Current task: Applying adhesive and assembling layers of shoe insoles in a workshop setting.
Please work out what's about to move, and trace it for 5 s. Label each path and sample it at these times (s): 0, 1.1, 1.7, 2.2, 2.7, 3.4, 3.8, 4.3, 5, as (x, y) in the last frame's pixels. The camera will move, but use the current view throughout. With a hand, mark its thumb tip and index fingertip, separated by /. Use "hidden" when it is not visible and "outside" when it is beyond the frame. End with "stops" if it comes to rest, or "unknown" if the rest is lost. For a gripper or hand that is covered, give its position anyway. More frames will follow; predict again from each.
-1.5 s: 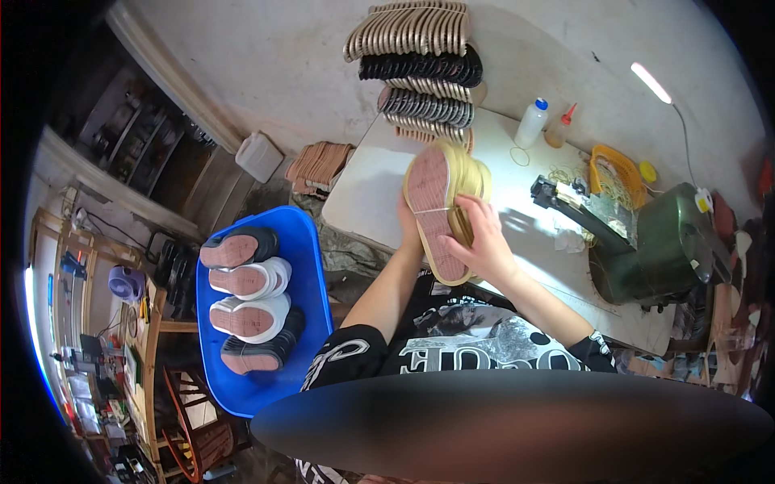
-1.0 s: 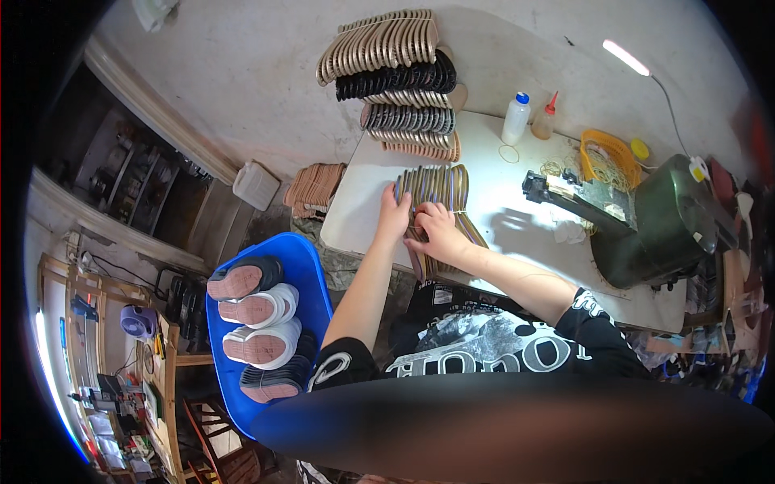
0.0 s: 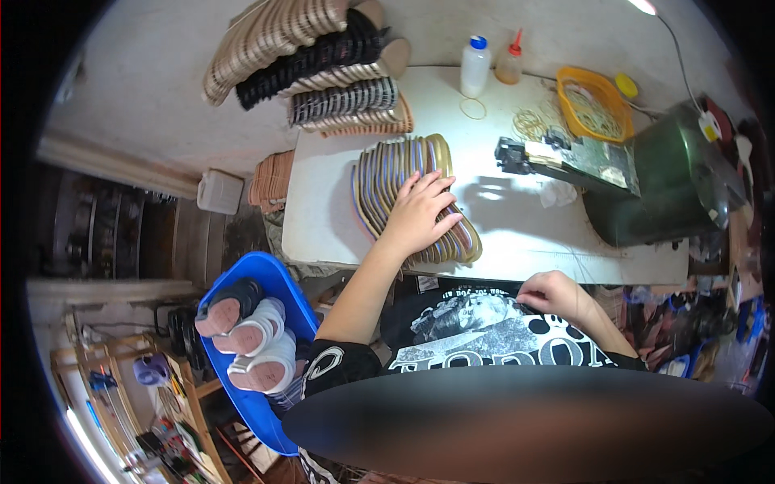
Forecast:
pink insole with yellow edge: (451, 194) (495, 220) (518, 214) (513, 182) (521, 172) (524, 134) (514, 137) (493, 152) (535, 212)
left hand: (460, 220)/(452, 205) (483, 192)/(477, 173) (520, 182)/(515, 163) (515, 147)/(502, 132) (509, 121)/(504, 119) (528, 130)/(532, 96) (521, 148)/(507, 131) (519, 147)/(493, 143) (526, 152)/(513, 181)
right hand: (523, 302)/(524, 299) (515, 264)/(508, 256) (526, 229)/(512, 229) (518, 198)/(512, 212) (538, 227)/(515, 223) (532, 174)/(508, 172) (539, 161)/(507, 165) (542, 151)/(514, 161) (546, 215)/(529, 217)

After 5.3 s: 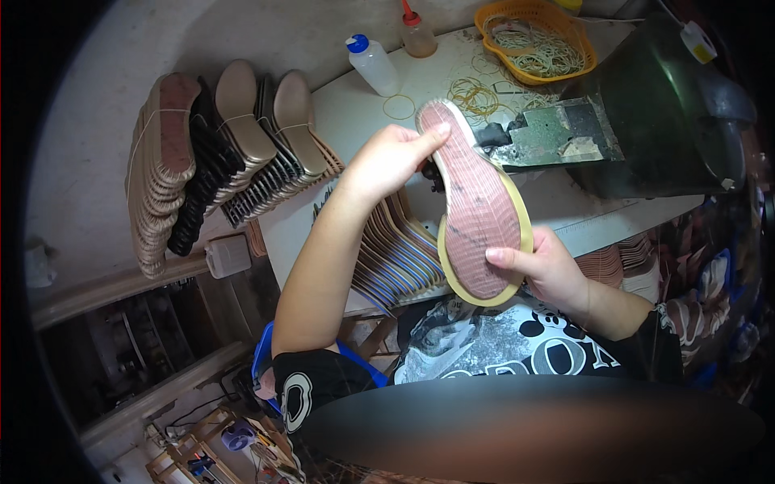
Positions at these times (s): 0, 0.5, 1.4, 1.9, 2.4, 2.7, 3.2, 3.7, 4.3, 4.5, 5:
pink insole with yellow edge: (475, 203) (448, 149) (426, 161) (446, 232) (480, 216) (473, 184) (445, 185) (484, 261) (493, 252) stops
pink insole with yellow edge: hidden hidden hidden hidden hidden hidden hidden (409, 214) (409, 214) (410, 215) (402, 253)
left hand: (450, 129)/(429, 170) (461, 162)/(449, 142) (431, 165)/(409, 153) (446, 173)/(428, 185) (469, 178)/(444, 200) (459, 158)/(432, 182) (422, 146)/(415, 160) (443, 249)/(402, 218) (442, 262)/(406, 228) (443, 265)/(408, 231) (378, 272)/(388, 231)
right hand: (492, 257)/(474, 246) (465, 197)/(451, 198) (469, 178)/(448, 184) (471, 167)/(461, 183) (474, 226)/(462, 219) (498, 239)/(488, 238) (474, 251)/(470, 259) (512, 295)/(516, 288) (427, 225)/(423, 229) (416, 234)/(415, 232) (459, 292)/(441, 277)

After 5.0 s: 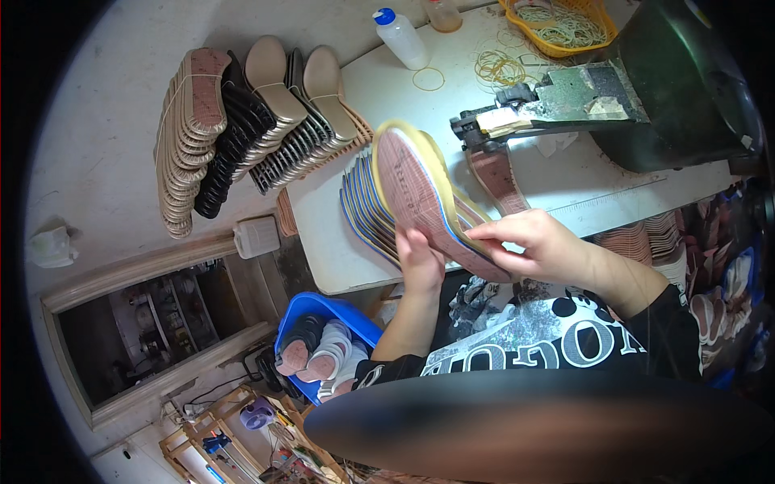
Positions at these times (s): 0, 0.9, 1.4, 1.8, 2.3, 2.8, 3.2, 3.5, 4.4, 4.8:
pink insole with yellow edge: (434, 208) (470, 177) (490, 143) (486, 121) (478, 115) (459, 128) (439, 172) (488, 196) (482, 135) (478, 126)
left hand: (409, 231)/(419, 194) (427, 133)/(440, 121) (451, 80)/(455, 76) (451, 53)/(444, 63) (484, 114)/(470, 92) (476, 118)/(452, 111) (471, 124)/(449, 140) (490, 115)/(484, 148) (495, 125)/(483, 103) (469, 101)/(427, 64)
right hand: (491, 252)/(473, 235) (485, 183)/(491, 195) (525, 207)/(513, 219) (514, 165)/(491, 179) (498, 130)/(474, 146) (503, 122)/(475, 138) (502, 121)/(482, 138) (507, 134)/(493, 141) (500, 144)/(480, 143) (491, 163)/(473, 169)

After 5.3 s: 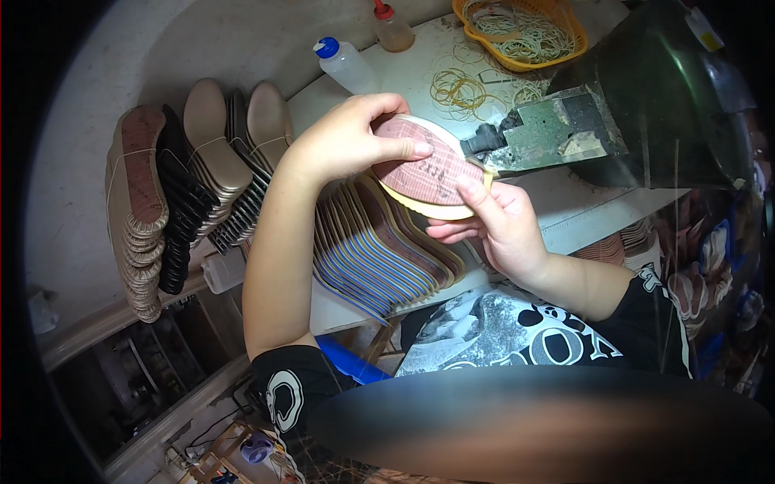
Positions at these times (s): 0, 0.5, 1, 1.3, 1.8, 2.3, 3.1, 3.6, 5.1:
pink insole with yellow edge: (421, 163) (409, 179) (433, 247) (471, 238) (469, 211) (426, 188) (475, 246) stops
pink insole with yellow edge: hidden hidden hidden hidden hidden hidden (413, 226) (409, 276) (453, 188)
left hand: (430, 153)/(410, 134) (412, 169)/(387, 159) (437, 180)/(414, 198) (450, 175)/(432, 208) (446, 176)/(423, 197) (384, 127)/(382, 144) (422, 247)/(399, 223) (353, 272)/(361, 239) (394, 123)/(398, 113)
right hand: (467, 181)/(437, 193) (462, 174)/(436, 191) (455, 203)/(436, 199) (464, 235)/(455, 208) (517, 250)/(508, 253) (466, 224)/(459, 230) (441, 241)/(436, 221) (472, 322)/(480, 307) (495, 261)/(482, 262)

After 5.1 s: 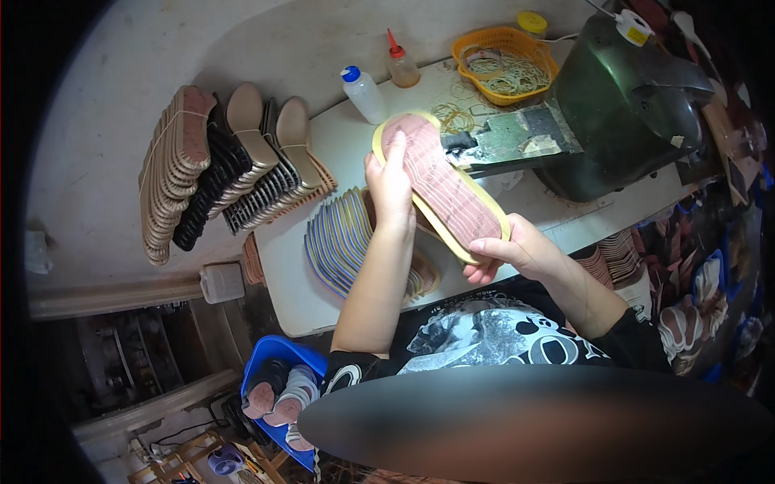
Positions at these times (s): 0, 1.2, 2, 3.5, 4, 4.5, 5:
pink insole with yellow edge: (441, 188) (414, 180) (410, 235) (429, 173) (417, 162) (404, 172) (409, 215)
left hand: (399, 136)/(403, 132) (425, 163)/(401, 158) (433, 166)/(426, 190) (436, 157)/(420, 140) (417, 150)/(414, 139) (406, 160)/(383, 162) (420, 174)/(403, 184)
right hand: (473, 245)/(464, 253) (446, 169)/(423, 189) (449, 168)/(439, 184) (452, 214)/(439, 220) (452, 169)/(433, 184) (449, 162)/(434, 178) (445, 157)/(432, 167)

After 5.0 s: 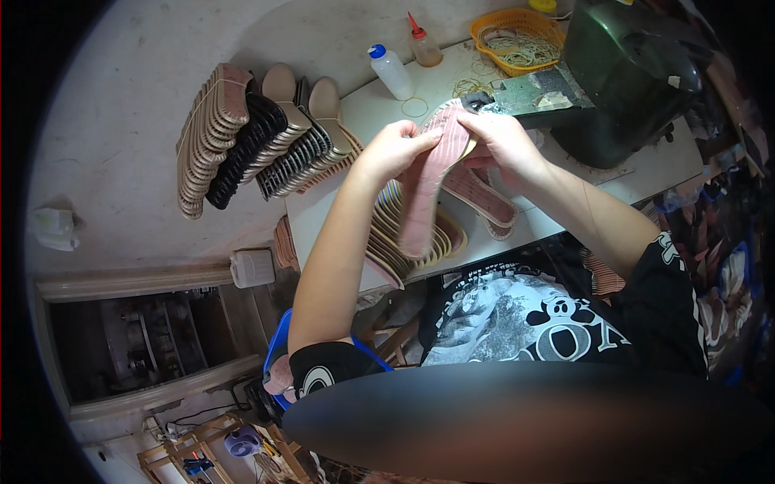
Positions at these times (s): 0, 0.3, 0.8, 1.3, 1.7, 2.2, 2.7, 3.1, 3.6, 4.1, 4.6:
pink insole with yellow edge: (432, 175) (471, 173) (468, 130) (419, 128) (434, 174) (449, 153) stops
pink insole with yellow edge: hidden hidden hidden hidden (422, 203) (417, 203) (451, 205) (439, 169) (459, 149) (454, 129) (440, 126)
left hand: (440, 133)/(425, 146) (456, 131)/(449, 158) (448, 131)/(433, 153) (404, 131)/(410, 155) (426, 215)/(406, 200) (425, 217)/(403, 207) (429, 172)/(428, 157) (433, 150)/(402, 143) (421, 107)/(417, 105) (425, 82)/(388, 69) (446, 120)/(433, 111)
right hand: (462, 114)/(451, 127) (467, 173)/(454, 158) (492, 182)/(482, 182) (478, 206)/(477, 211) (477, 208)/(478, 183) (446, 231)/(453, 226) (468, 207)/(455, 210) (462, 176)/(464, 180) (488, 132)/(479, 153) (472, 157)/(452, 174) (458, 131)/(439, 148)

